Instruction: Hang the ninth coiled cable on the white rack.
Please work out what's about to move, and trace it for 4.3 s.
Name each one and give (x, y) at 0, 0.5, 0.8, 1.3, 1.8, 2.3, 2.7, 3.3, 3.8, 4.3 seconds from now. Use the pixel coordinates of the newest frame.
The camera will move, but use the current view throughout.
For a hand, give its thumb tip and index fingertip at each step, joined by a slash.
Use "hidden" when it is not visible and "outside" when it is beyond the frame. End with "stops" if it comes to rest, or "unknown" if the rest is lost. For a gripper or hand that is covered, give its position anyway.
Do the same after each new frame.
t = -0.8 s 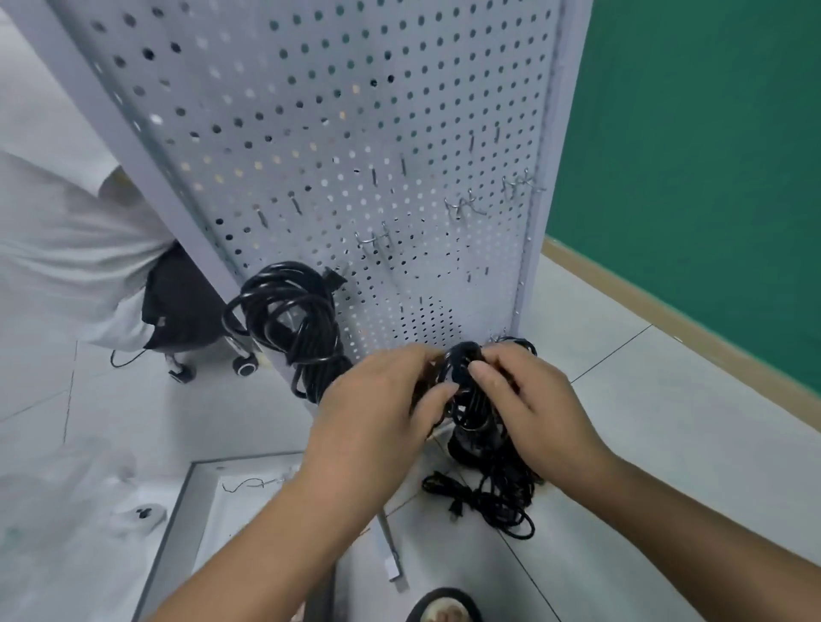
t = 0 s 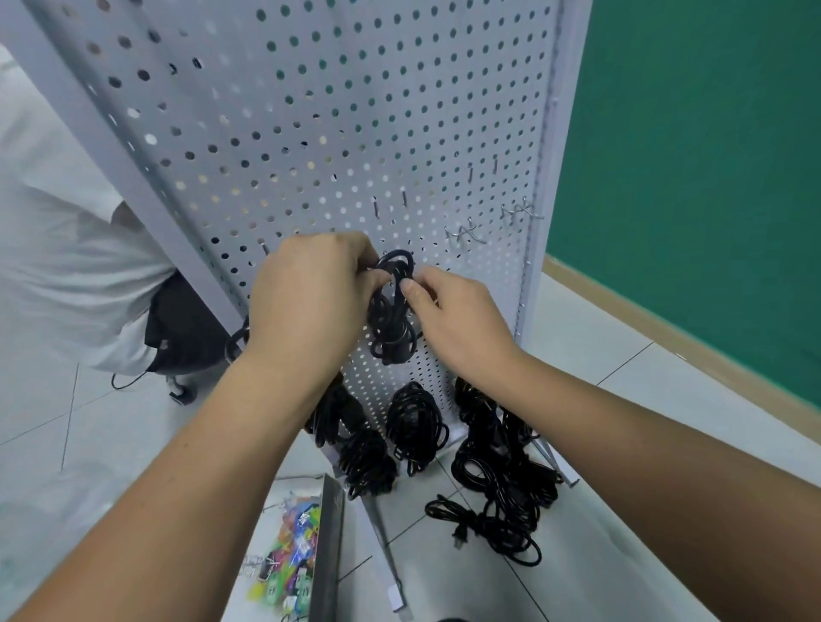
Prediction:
coiled black power cable with plug: (393, 308) (371, 296) stops
slim coiled black power cable: (488, 528) (488, 528) (488, 528) (479, 526) (487, 489) (513, 326) (479, 282) (468, 279) stops
long coiled black power cable: (488, 472) (488, 472) (488, 472) (488, 472) (488, 472) (488, 472) (488, 472) (488, 472) (496, 486) (493, 500)
left hand: (384, 264)/(371, 257) (465, 446)/(468, 439) (447, 511)/(456, 495) (438, 516)/(453, 508) (486, 466)/(490, 446) (517, 280)/(489, 258) (471, 222)/(458, 209) (517, 394)/(518, 389) (472, 487)/(466, 475) (480, 494)/(465, 488)
right hand: (410, 282)/(418, 308) (503, 432)/(504, 451) (512, 505)/(511, 512) (505, 540)/(496, 515) (490, 474)/(485, 477) (517, 290)/(515, 297) (489, 243)/(492, 259) (538, 378)/(535, 389) (516, 490)/(509, 482) (499, 507)/(503, 488)

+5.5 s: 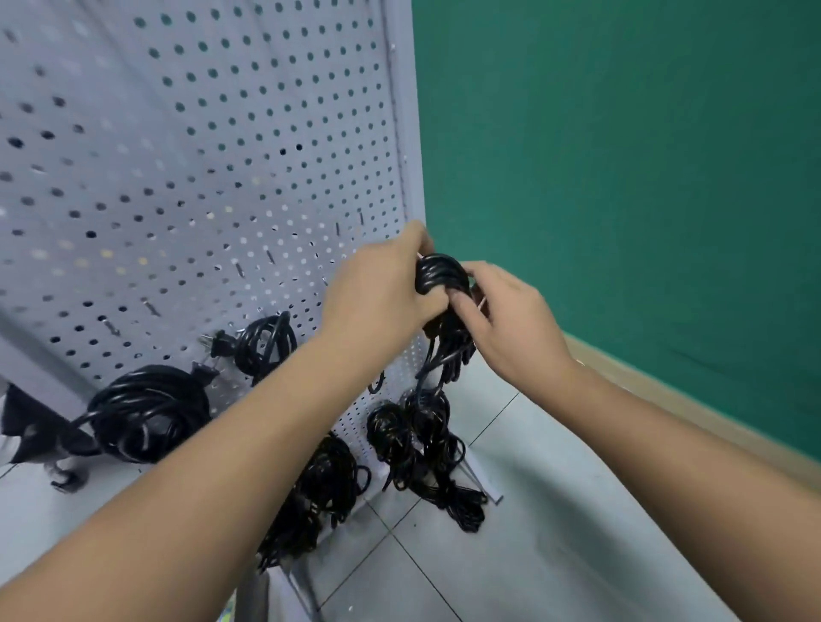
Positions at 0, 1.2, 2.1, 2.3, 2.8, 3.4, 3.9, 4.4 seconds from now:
long coiled black power cable: (444, 314) (413, 288) stops
thick coiled black power cable: (458, 503) (458, 503) (450, 511) (452, 535) (454, 551) (462, 540) (400, 441) outside
left hand: (444, 286)/(429, 261) (430, 492)/(436, 482) (448, 532)/(446, 502) (444, 563)/(453, 536) (445, 530)/(420, 503) (445, 514)/(435, 504) (374, 414)/(353, 391) outside
right hand: (454, 291)/(453, 278) (470, 452)/(473, 463) (455, 536)/(460, 508) (468, 540)/(472, 543) (448, 533)/(473, 524) (463, 526)/(473, 499) (413, 422)/(435, 365) outside

